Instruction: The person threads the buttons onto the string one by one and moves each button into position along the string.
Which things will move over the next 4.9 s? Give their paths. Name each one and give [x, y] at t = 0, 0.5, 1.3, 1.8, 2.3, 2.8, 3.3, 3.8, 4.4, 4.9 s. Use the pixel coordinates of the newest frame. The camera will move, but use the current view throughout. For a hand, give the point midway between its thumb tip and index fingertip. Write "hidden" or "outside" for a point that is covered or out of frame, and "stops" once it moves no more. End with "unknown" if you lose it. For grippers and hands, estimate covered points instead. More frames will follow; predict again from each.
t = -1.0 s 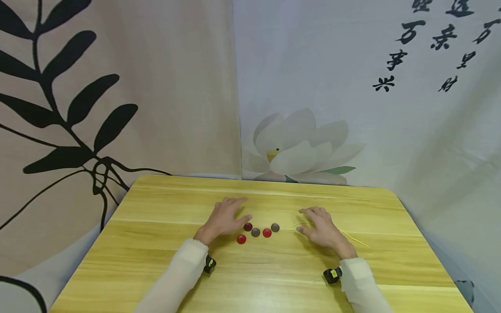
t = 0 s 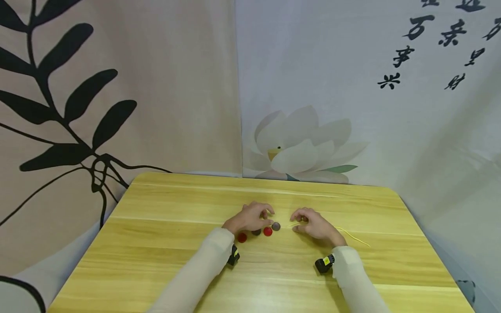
gray button: [276, 226] [276, 226] [277, 227] [277, 226] [275, 225] [276, 223] [274, 216] [271, 213] [274, 211] [277, 210]
yellow string: [337, 228] [337, 228] [337, 228] [337, 224] [337, 225] [338, 226] [341, 233] [347, 239] [350, 239] [347, 235]
right hand: [287, 225] [287, 225] [287, 225] [288, 226] [288, 224] [291, 220] [290, 217] [289, 213] stops

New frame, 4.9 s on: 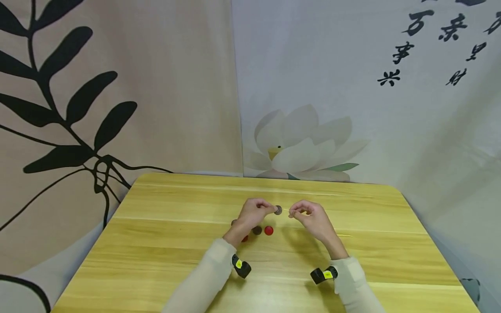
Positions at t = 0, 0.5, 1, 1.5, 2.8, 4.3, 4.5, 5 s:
yellow string: [339, 233] [336, 234] [336, 234] [335, 234] [332, 235] [325, 235] [324, 234] [320, 235]
right hand: [286, 212] [284, 215] [283, 216] [283, 215] [281, 216] [275, 218] [274, 216] [268, 215]

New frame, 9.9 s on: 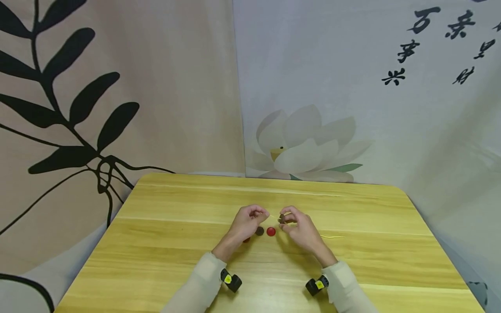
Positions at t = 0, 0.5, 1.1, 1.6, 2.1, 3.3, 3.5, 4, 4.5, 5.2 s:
gray button: [282, 219] [287, 219] [291, 221] [296, 222] [301, 223] [305, 225] [305, 225] [305, 225] [302, 226] [301, 228]
yellow string: [323, 236] [283, 219] [284, 220] [288, 220] [292, 220] [297, 222] stops
right hand: [275, 221] [280, 221] [284, 223] [289, 224] [295, 224] [299, 225] stops

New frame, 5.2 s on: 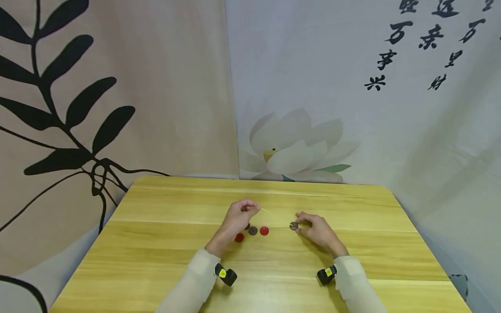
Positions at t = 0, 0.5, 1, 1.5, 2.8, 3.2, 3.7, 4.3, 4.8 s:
yellow string: [287, 222] [287, 222] [280, 218] [272, 215] [278, 232] stops
left hand: [255, 208] [256, 207] [258, 207] [259, 207] [234, 213] [228, 220] stops
right hand: [290, 227] [290, 227] [278, 215] [264, 209] [261, 214] stops

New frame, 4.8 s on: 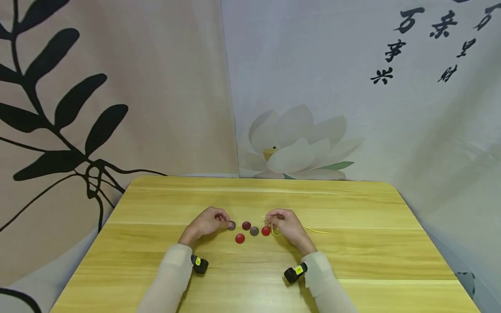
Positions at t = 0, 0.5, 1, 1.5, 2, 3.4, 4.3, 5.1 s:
gray button: [231, 225] [231, 223] [233, 218] [233, 210] [236, 210] [254, 208] [259, 208] [260, 208]
left hand: [226, 224] [226, 221] [227, 216] [227, 210] [230, 209] [247, 207] [251, 207] [253, 207]

